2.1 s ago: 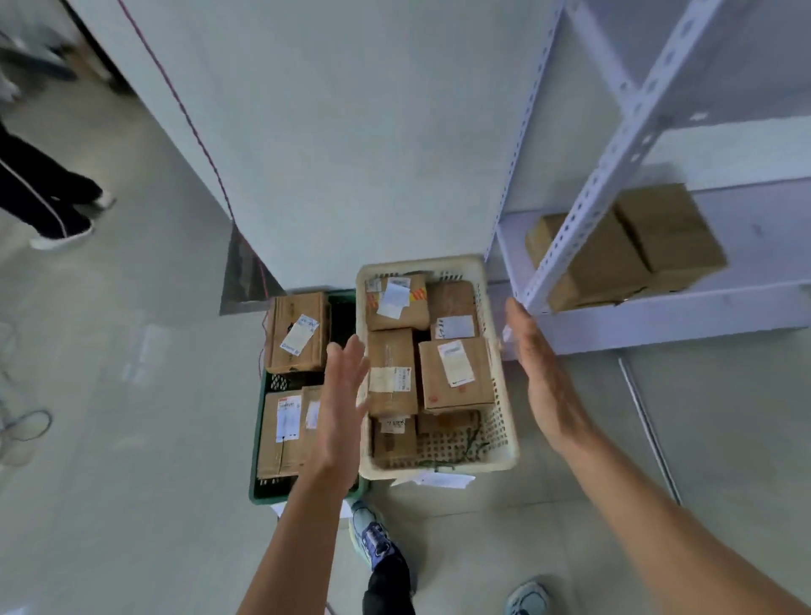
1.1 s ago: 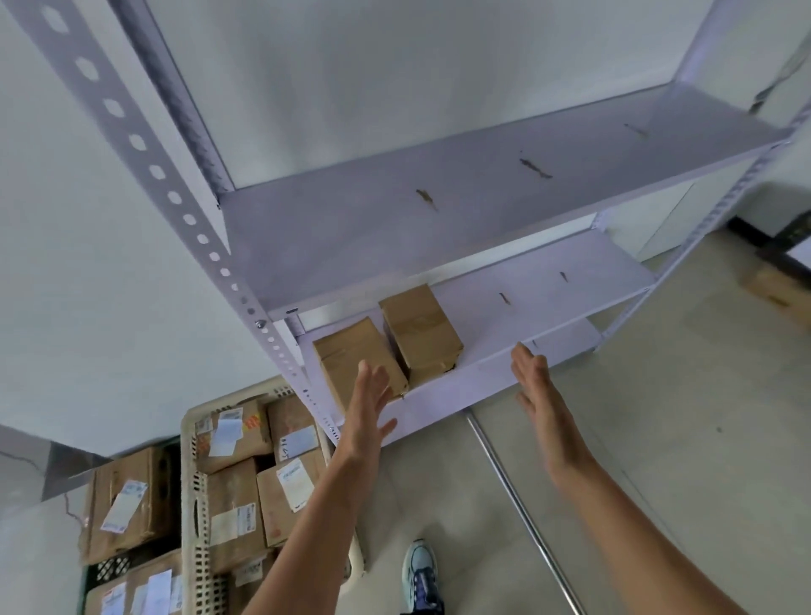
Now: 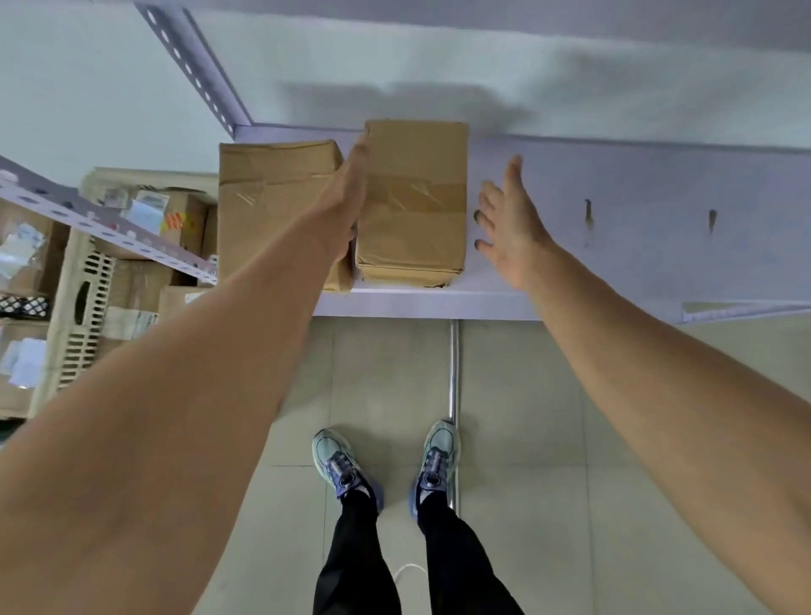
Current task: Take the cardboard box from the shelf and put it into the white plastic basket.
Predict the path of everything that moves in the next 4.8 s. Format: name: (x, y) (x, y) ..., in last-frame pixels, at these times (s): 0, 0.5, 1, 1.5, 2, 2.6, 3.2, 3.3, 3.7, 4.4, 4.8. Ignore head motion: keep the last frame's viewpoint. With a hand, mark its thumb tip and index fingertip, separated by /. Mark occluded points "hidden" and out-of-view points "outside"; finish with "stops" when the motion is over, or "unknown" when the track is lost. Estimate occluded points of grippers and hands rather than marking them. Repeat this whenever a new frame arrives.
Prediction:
cardboard box marked 7786: (412, 203) (432, 142) (440, 171) (438, 159) (433, 227) (454, 216) (397, 313) (364, 348) (216, 470) (73, 352) (101, 306)
left hand: (366, 133)/(374, 165) (339, 115)/(383, 145) (339, 173)/(392, 184) (336, 151)/(392, 161) (349, 206)/(416, 227) (349, 217)/(404, 212) (207, 330)/(306, 299) (157, 386)/(269, 343) outside/(97, 483) outside/(17, 350) outside/(45, 307)
right hand: (515, 157)/(487, 184) (552, 125)/(478, 146) (544, 196)/(478, 202) (551, 171)/(472, 180) (518, 224)/(458, 229) (538, 249)/(482, 227) (495, 384)/(429, 322) (457, 430)/(392, 361) (251, 559)/(201, 508) (60, 346)/(89, 353) (97, 294)/(107, 310)

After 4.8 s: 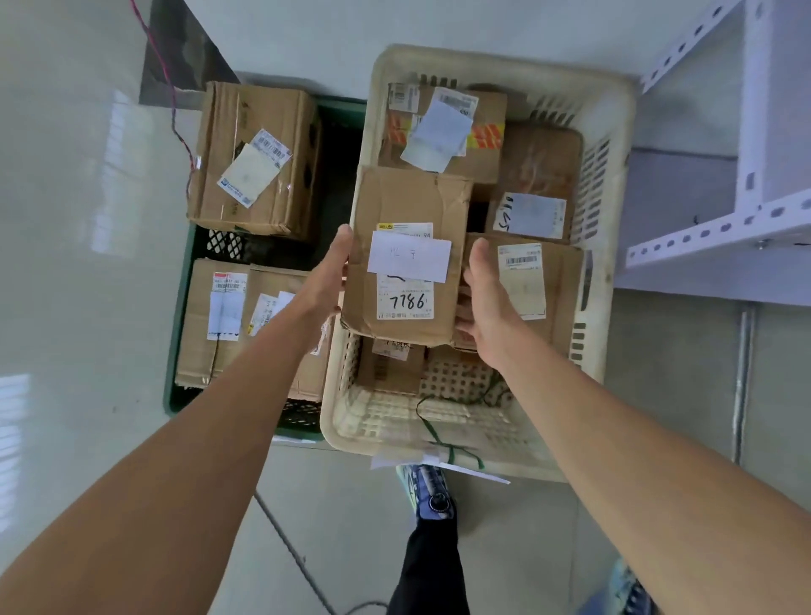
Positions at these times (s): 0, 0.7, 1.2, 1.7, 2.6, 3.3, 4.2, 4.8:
left hand: (344, 223)/(383, 253) (381, 227)/(399, 255) outside/(699, 263) unknown
right hand: (474, 238)/(437, 263) (473, 230)/(452, 244) outside unknown

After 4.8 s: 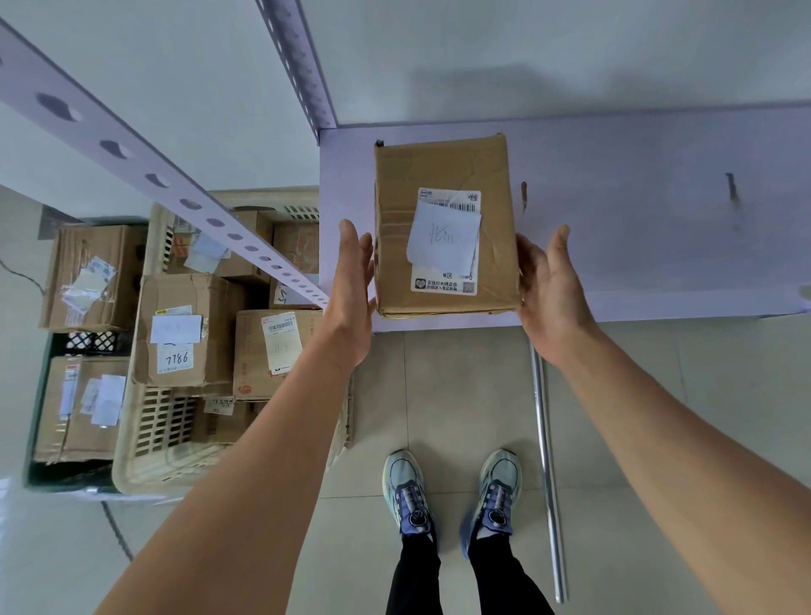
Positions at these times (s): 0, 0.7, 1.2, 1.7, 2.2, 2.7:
cardboard box with QR code label: (446, 226) (467, 270) (410, 478) (248, 415) (261, 347) (273, 343)
left hand: (344, 224)/(373, 234) (339, 290)/(378, 259) (263, 547)/(317, 471) (135, 435)/(193, 410) (187, 349)/(222, 345) (205, 344)/(235, 340)
right hand: (558, 230)/(500, 235) (609, 306)/(535, 271) (539, 542)/(475, 476) (291, 424)/(270, 418) (288, 342)/(297, 341) (297, 343)/(316, 339)

